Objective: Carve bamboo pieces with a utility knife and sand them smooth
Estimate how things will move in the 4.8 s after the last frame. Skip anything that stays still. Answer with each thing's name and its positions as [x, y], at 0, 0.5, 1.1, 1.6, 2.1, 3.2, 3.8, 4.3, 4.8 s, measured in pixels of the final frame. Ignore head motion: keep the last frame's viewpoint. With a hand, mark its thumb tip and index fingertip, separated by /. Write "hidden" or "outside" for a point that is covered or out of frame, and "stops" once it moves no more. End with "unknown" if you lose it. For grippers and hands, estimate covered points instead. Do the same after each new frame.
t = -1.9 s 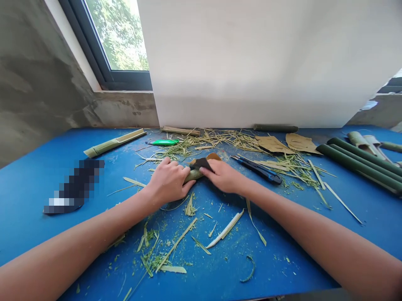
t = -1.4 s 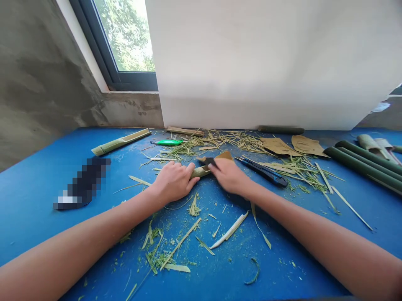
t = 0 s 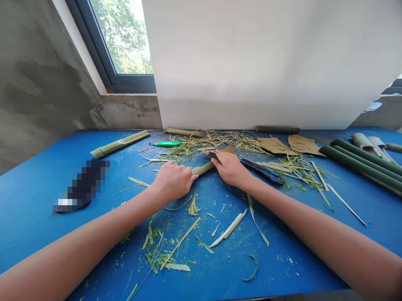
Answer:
peeled pale bamboo tube: [200, 170] [199, 169] [198, 171] [197, 172] [196, 177] [193, 163] [201, 164] [197, 155] [202, 164]
dark sandpaper sheet with brown backing: [222, 153] [220, 152] [222, 153] [213, 157] [210, 166] [230, 142] [225, 139] [226, 145] [222, 142]
left hand: [197, 175]/[185, 178] [196, 175]/[184, 179] [197, 178]/[184, 179] [196, 181]/[188, 177] [199, 182]/[193, 179] [190, 171]/[186, 165] [197, 172]/[188, 171] [195, 166]/[186, 164] [202, 171]/[191, 178]
right hand: [208, 163]/[203, 157] [210, 162]/[206, 155] [211, 161]/[211, 166] [209, 163]/[209, 170] [205, 169]/[203, 175] [233, 140]/[238, 153] [232, 137]/[230, 152] [231, 136]/[221, 145] [226, 139]/[217, 150]

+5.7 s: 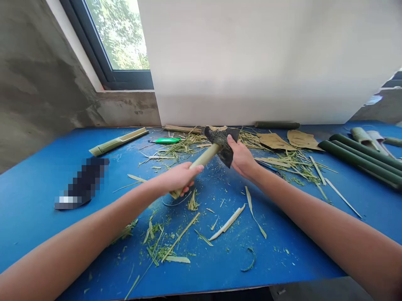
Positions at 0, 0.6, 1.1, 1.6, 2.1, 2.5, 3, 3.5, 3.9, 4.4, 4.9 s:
peeled pale bamboo tube: [197, 167] [201, 168] [202, 168] [207, 177] [195, 172] [203, 181] [197, 174] [200, 175] [194, 172] [202, 170] [196, 165]
dark sandpaper sheet with brown backing: [222, 142] [223, 142] [225, 141] [219, 142] [218, 140] [218, 145] [217, 144] [215, 141] [218, 141] [230, 145] [225, 144]
left hand: [206, 170]/[199, 178] [208, 171]/[201, 179] [207, 169]/[201, 176] [211, 173]/[204, 181] [202, 164]/[200, 174] [209, 172]/[204, 184] [207, 169]/[205, 181] [208, 170]/[206, 182] [203, 166]/[203, 178] [204, 165]/[199, 176] [200, 176]/[191, 176]
right hand: [227, 135]/[219, 141] [228, 134]/[221, 140] [228, 133]/[220, 139] [224, 136]/[222, 149] [222, 140]/[220, 153] [220, 145]/[224, 155] [218, 147]/[217, 157] [218, 146]/[226, 157] [225, 140]/[231, 155] [234, 130]/[230, 135] [230, 136]/[224, 139]

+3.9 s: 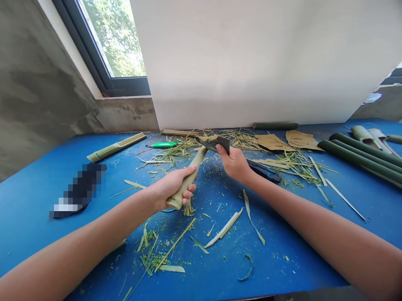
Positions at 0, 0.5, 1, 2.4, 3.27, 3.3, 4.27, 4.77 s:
peeled pale bamboo tube: [190, 176] [197, 173] [192, 168] [192, 180] [189, 172] [188, 172] [199, 185] [196, 184]
dark sandpaper sheet with brown backing: [213, 143] [226, 147] [221, 146] [216, 144] [215, 143] [214, 144] [214, 140] [215, 138]
left hand: [199, 169]/[198, 181] [199, 168]/[195, 179] [196, 179]/[187, 179] [200, 172]/[202, 185] [198, 167]/[198, 179] [198, 167]/[197, 179] [201, 171]/[201, 184] [200, 171]/[200, 184]
right hand: [219, 142]/[227, 157] [230, 131]/[225, 137] [226, 138]/[220, 141] [215, 143]/[219, 153] [216, 143]/[222, 157] [216, 143]/[222, 157] unknown

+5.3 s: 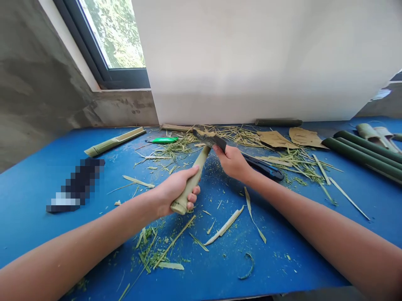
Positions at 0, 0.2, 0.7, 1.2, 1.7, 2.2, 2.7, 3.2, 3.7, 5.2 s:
peeled pale bamboo tube: [193, 178] [195, 178] [199, 191] [198, 183] [198, 174] [194, 172] [200, 177] [196, 169] [192, 162] [186, 155]
dark sandpaper sheet with brown backing: [210, 139] [210, 140] [208, 146] [208, 143] [211, 137] [213, 135] [213, 137] [221, 131] [222, 136] [240, 122]
left hand: [200, 169]/[200, 183] [201, 170]/[200, 185] [205, 173]/[202, 189] [204, 171]/[198, 181] [209, 175]/[201, 183] [205, 170]/[197, 179] [205, 168]/[201, 179] [201, 164]/[196, 174] [202, 167]/[195, 175] [182, 161]/[180, 152]
right hand: [214, 144]/[222, 155] [213, 146]/[222, 156] [211, 149]/[212, 158] [213, 147]/[219, 157] [217, 144]/[222, 154] [220, 142]/[226, 153] [221, 142]/[226, 152] [223, 133]/[226, 150] [224, 133]/[222, 141] [243, 119]/[241, 136]

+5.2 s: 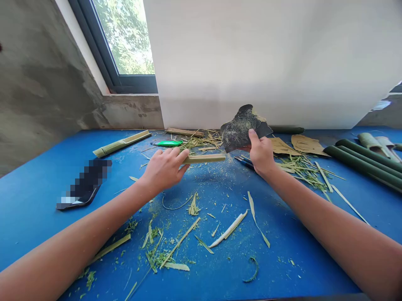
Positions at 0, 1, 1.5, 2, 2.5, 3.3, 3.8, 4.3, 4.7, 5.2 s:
peeled pale bamboo tube: [192, 159] [184, 150] [172, 133] [179, 141] [149, 137] [144, 132] [134, 135] [143, 145] [144, 142] [141, 141]
dark sandpaper sheet with brown backing: [245, 130] [222, 145] [218, 148] [217, 152] [216, 152] [213, 154] stops
carved green bamboo piece with long slot: [122, 144] [122, 144] [122, 144] [122, 144] [122, 144] [123, 142] [124, 142] [132, 140] [136, 138] [132, 137]
left hand: [188, 165]/[186, 156] [182, 144]/[176, 134] [188, 123]/[183, 117] [193, 148]/[188, 147] [152, 143]/[151, 140] [142, 137]/[139, 134] [132, 137]/[127, 138] [139, 146]/[132, 140] [139, 149]/[136, 137] [130, 148]/[129, 138]
right hand: [248, 127]/[245, 142] [226, 149]/[223, 152] [224, 152]/[218, 150] [222, 155]/[216, 151] [221, 156]/[216, 153] [219, 158]/[213, 156] stops

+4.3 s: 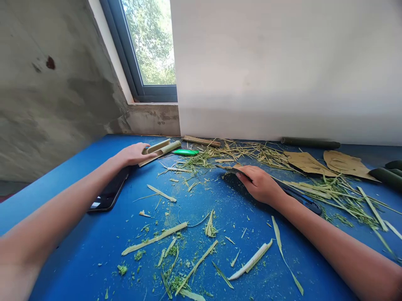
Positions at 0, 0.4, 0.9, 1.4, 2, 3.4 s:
peeled pale bamboo tube: [160, 153] [162, 151] [159, 149] [161, 145] [156, 146] [134, 135]
carved green bamboo piece with long slot: [151, 150] [155, 147] [151, 146] [154, 142] stops
left hand: [157, 155]/[151, 148] [157, 158]/[155, 145] [149, 156]/[148, 145] [161, 147]/[156, 141] [142, 152]/[143, 145] [146, 123]/[145, 114]

